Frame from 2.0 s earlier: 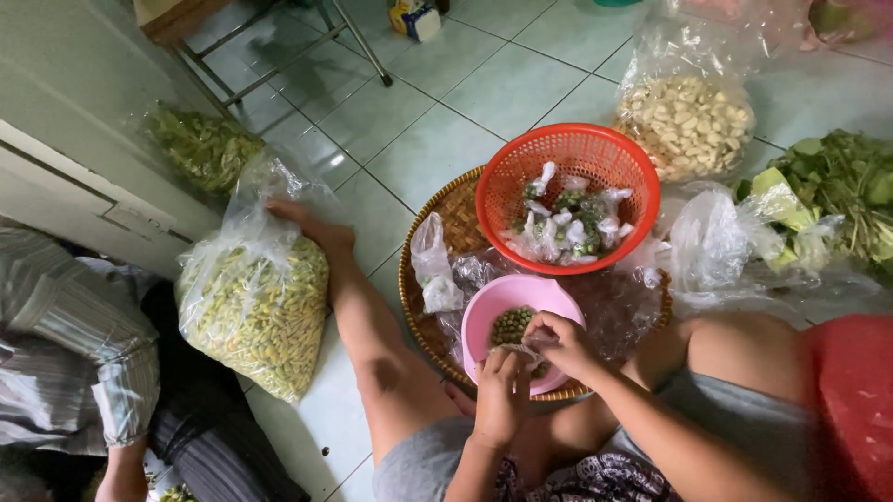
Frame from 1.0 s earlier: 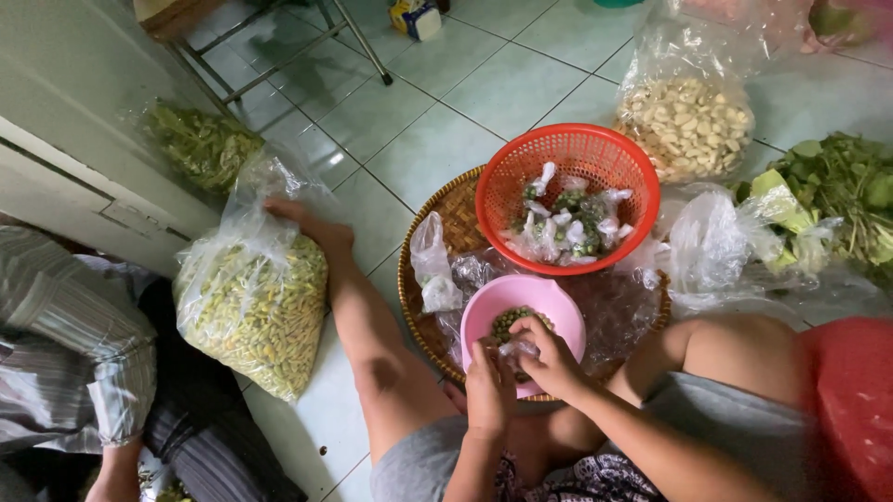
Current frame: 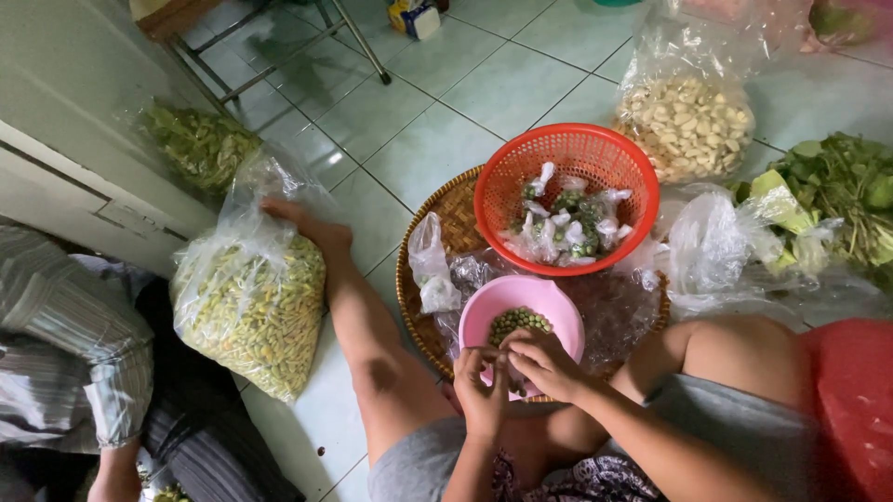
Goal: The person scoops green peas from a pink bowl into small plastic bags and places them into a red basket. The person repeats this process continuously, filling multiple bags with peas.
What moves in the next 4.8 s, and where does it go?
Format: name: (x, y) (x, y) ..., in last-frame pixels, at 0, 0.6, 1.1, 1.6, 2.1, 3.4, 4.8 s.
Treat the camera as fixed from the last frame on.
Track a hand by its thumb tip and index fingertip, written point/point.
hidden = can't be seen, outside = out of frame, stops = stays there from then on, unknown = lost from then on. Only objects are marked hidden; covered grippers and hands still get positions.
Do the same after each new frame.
small plastic bag of peas: (513, 371) (563, 255) hidden hidden hidden hidden hidden
small plastic bag of peas: (431, 268) (431, 268) (430, 266) (537, 411) (547, 377) (536, 356) (507, 359)
left hand: (502, 357)/(503, 359) (444, 307)/(416, 300) (429, 312)/(424, 298) (529, 393)/(539, 400) (540, 424)/(547, 432) (525, 406)/(533, 390) (471, 358)/(504, 352)
right hand: (509, 355)/(502, 356) (567, 254)/(572, 253) (547, 300)/(545, 281) (502, 376)/(500, 360) (582, 291)/(577, 288) (552, 302)/(563, 285) (493, 389)/(505, 395)

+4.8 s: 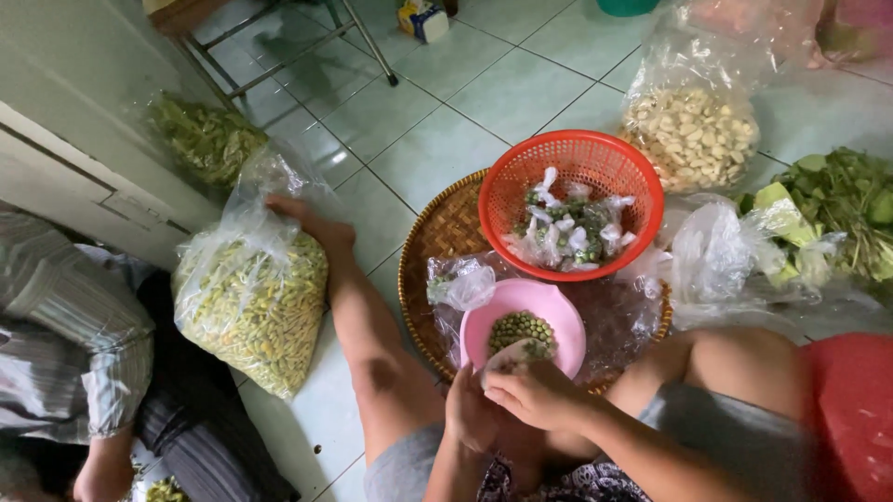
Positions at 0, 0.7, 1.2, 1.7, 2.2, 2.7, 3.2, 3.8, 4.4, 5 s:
small plastic bag of peas: (505, 363) (498, 382) (494, 383) (498, 368) (502, 364) (500, 356) (516, 384) (594, 246) stops
small plastic bag of peas: hidden hidden hidden hidden hidden hidden hidden hidden (665, 257) (533, 375)
left hand: (469, 361)/(502, 356) (480, 377)/(484, 362) (500, 370)/(501, 363) (498, 368)/(509, 352) (491, 357)/(483, 351) (502, 360)/(503, 373) (469, 360)/(473, 365) (484, 366)/(485, 356) (479, 368)/(484, 360) (529, 371)/(526, 380)
right hand: (490, 391)/(502, 398) (506, 354)/(500, 358) (502, 354)/(505, 364) (506, 356)/(498, 346) (502, 361)/(488, 349) (510, 347)/(508, 331) (492, 370)/(508, 381) (596, 248)/(597, 217) (682, 252)/(678, 247) (513, 341)/(528, 338)

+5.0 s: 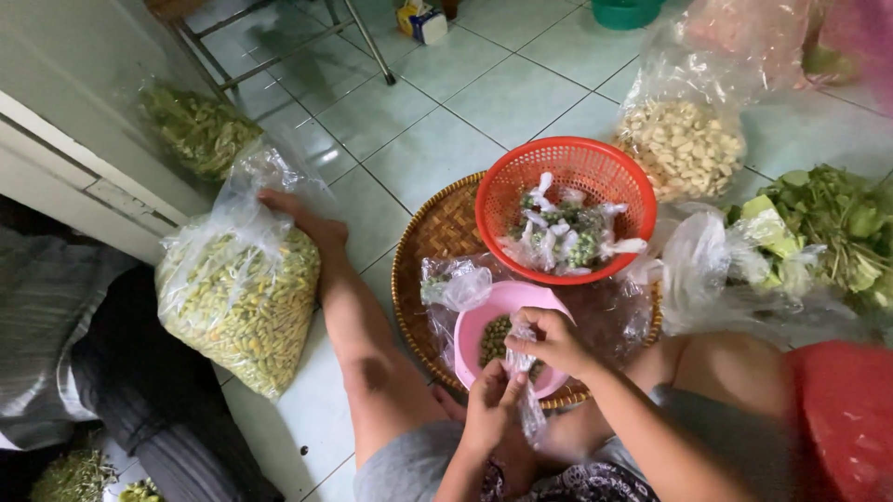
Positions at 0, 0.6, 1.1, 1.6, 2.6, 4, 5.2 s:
small plastic bag of peas: (525, 376) (483, 367) (429, 341) (468, 339) (478, 352) (466, 362) (452, 339)
left hand: (521, 372)/(517, 381) (462, 358)/(460, 367) (418, 381)/(398, 384) (473, 366)/(477, 366) (492, 378)/(486, 371) (462, 375)/(456, 365) (458, 359)/(460, 348)
right hand: (505, 342)/(520, 340) (493, 396)/(478, 368) (517, 339)/(518, 328) (503, 362)/(506, 354) (514, 365)/(515, 366) (490, 369)/(483, 369) (491, 338)/(498, 314)

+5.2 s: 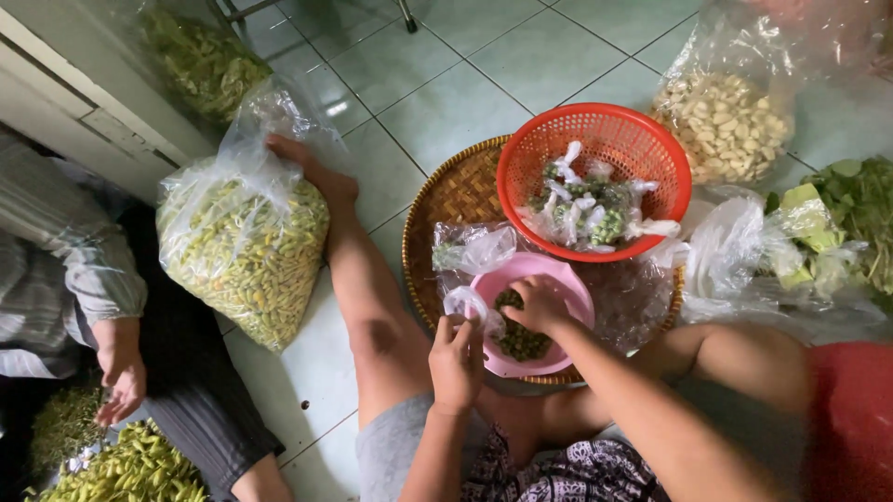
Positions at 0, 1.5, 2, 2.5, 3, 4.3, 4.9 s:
small plastic bag of peas: (472, 310) (506, 316) (504, 323) (499, 320) (501, 323) (498, 310) (510, 320)
left hand: (476, 330)/(480, 320) (513, 352)/(519, 342) (512, 352)/(497, 328) (500, 341)/(492, 330) (514, 350)/(511, 347) (490, 331)/(492, 324) (498, 342)/(505, 330)
right hand: (505, 310)/(514, 287) (524, 326)/(507, 332) (549, 338)/(545, 323) (537, 342)/(535, 329) (513, 330)/(502, 319) (553, 346)/(537, 325) (535, 313)/(528, 304)

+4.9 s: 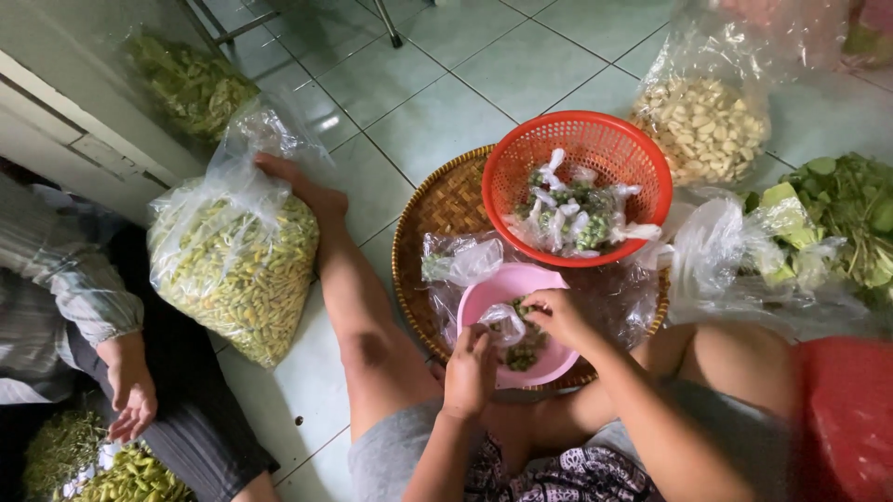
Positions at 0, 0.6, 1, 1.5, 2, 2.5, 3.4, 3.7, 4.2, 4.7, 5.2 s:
small plastic bag of peas: (501, 326) (505, 331) (504, 339) (526, 358) (514, 371) (504, 358) (472, 336) (483, 324) (511, 356) (511, 356) (504, 346)
left hand: (489, 348)/(496, 336) (497, 350)/(501, 339) (494, 344)/(485, 310) (517, 392)/(519, 403) (502, 391)/(506, 411) (497, 375)/(489, 379) (466, 336)/(472, 338) (476, 351)/(478, 343) (488, 362)/(501, 348) (496, 350)/(505, 343) (489, 346)/(496, 330)
right hand: (526, 317)/(518, 309) (502, 325)/(509, 313) (495, 358)/(484, 335) (589, 277)/(580, 276) (562, 280)/(545, 267) (505, 352)/(490, 315) (496, 373)/(515, 383) (513, 338)/(512, 341) (503, 335)/(500, 333) (497, 335)/(498, 335) (503, 339)/(490, 320)

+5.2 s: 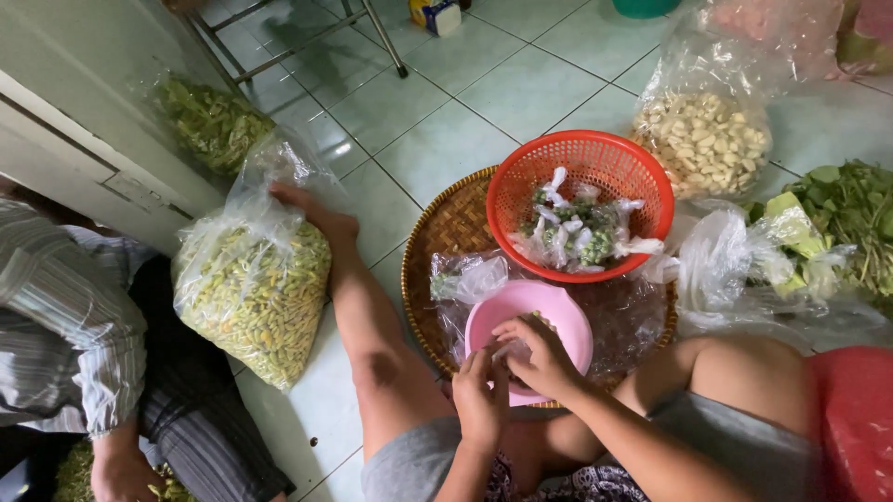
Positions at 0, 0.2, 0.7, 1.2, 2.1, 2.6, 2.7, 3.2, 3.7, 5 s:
small plastic bag of peas: (508, 360) (508, 365) (515, 369) (497, 383) (561, 242) hidden hidden hidden hidden hidden
small plastic bag of peas: (467, 280) (467, 280) (467, 280) (467, 280) (467, 280) (442, 293) (440, 327) (525, 384) (518, 384) (514, 354)
left hand: (494, 360)/(500, 344) (484, 355)/(483, 343) (499, 361)/(497, 356) (487, 356)/(487, 360) (472, 354)/(477, 362) (471, 347)/(415, 334) (487, 355)/(426, 331) (532, 410)/(537, 416) (510, 394)/(495, 408) (491, 360)/(496, 350)
right hand: (508, 353)/(494, 334) (502, 352)/(498, 327) (501, 344)/(497, 336) (487, 369)/(489, 373) (530, 299)/(546, 251) (435, 298)/(444, 303) (437, 334)/(447, 336) (563, 292)/(549, 285) (527, 356)/(517, 323) (514, 343)/(502, 336)

